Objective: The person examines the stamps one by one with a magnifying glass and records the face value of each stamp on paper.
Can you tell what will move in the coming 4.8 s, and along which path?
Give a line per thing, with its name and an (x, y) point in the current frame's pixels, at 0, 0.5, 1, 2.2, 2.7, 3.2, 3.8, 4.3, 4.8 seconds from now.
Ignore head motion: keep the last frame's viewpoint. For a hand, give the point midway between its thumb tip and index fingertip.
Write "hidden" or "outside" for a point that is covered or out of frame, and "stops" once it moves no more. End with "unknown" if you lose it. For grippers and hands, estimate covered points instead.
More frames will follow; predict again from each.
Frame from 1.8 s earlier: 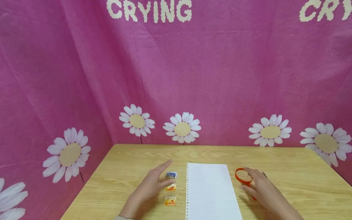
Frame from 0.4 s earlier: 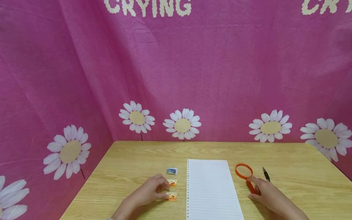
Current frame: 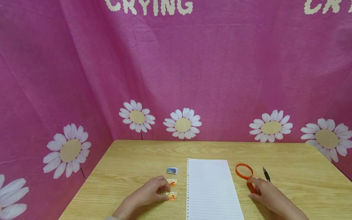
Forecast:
orange magnifying glass: (247, 176) (247, 176) (246, 176) (248, 180) (249, 175) (246, 175) (241, 177) (237, 179) (232, 180)
right hand: (246, 186) (248, 186) (247, 184) (256, 187) (257, 183) (255, 182) (252, 183) (248, 184) (244, 185)

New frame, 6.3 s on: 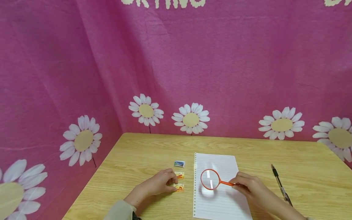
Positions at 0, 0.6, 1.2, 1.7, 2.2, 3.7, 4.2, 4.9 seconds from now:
orange magnifying glass: (218, 182) (210, 183) (203, 185) (199, 187) (197, 188) (194, 189) (197, 189) (205, 187)
right hand: (230, 182) (222, 184) (217, 185) (212, 186) (210, 187) (207, 188) (209, 188) (217, 187)

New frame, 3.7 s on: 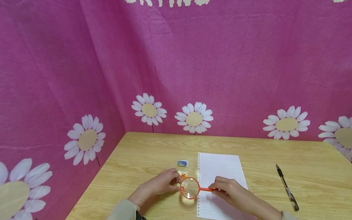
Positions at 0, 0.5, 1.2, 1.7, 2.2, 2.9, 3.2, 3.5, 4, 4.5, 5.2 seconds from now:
orange magnifying glass: (198, 189) (200, 189) (208, 186) (214, 186) (219, 185) (231, 185) (236, 185) (241, 185) (250, 184) (257, 184) (260, 174)
right hand: (211, 188) (213, 188) (222, 187) (226, 187) (232, 186) (246, 188) (250, 188) (255, 189) (266, 190) (269, 188) (270, 182)

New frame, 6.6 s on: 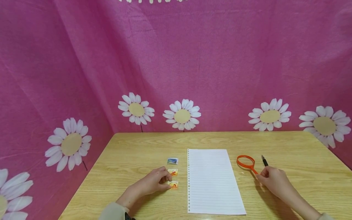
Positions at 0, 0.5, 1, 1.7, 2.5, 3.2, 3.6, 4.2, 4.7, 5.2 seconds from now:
black pen: (265, 161) (265, 161) (265, 161) (265, 161) (265, 161) (265, 161) (274, 178) (270, 177) (268, 171) (290, 164)
left hand: (174, 181) (174, 181) (174, 181) (185, 182) (193, 198) stops
right hand: (257, 174) (256, 177) (257, 177) (254, 170) (262, 162) (263, 159) (262, 160) (264, 162) (262, 158) (263, 154)

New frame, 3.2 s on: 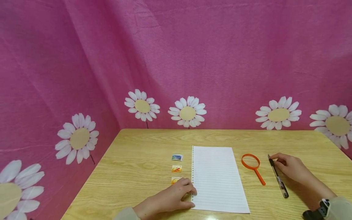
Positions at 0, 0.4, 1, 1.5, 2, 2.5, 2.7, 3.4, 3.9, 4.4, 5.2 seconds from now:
black pen: (278, 176) (279, 177) (277, 176) (277, 168) (297, 156) (295, 161) (294, 164) (265, 169) (247, 168) (235, 165) (221, 160)
right hand: (269, 158) (269, 160) (270, 162) (269, 158) (270, 154) (267, 157) (264, 160) (243, 169) (228, 169) (219, 167) (208, 164)

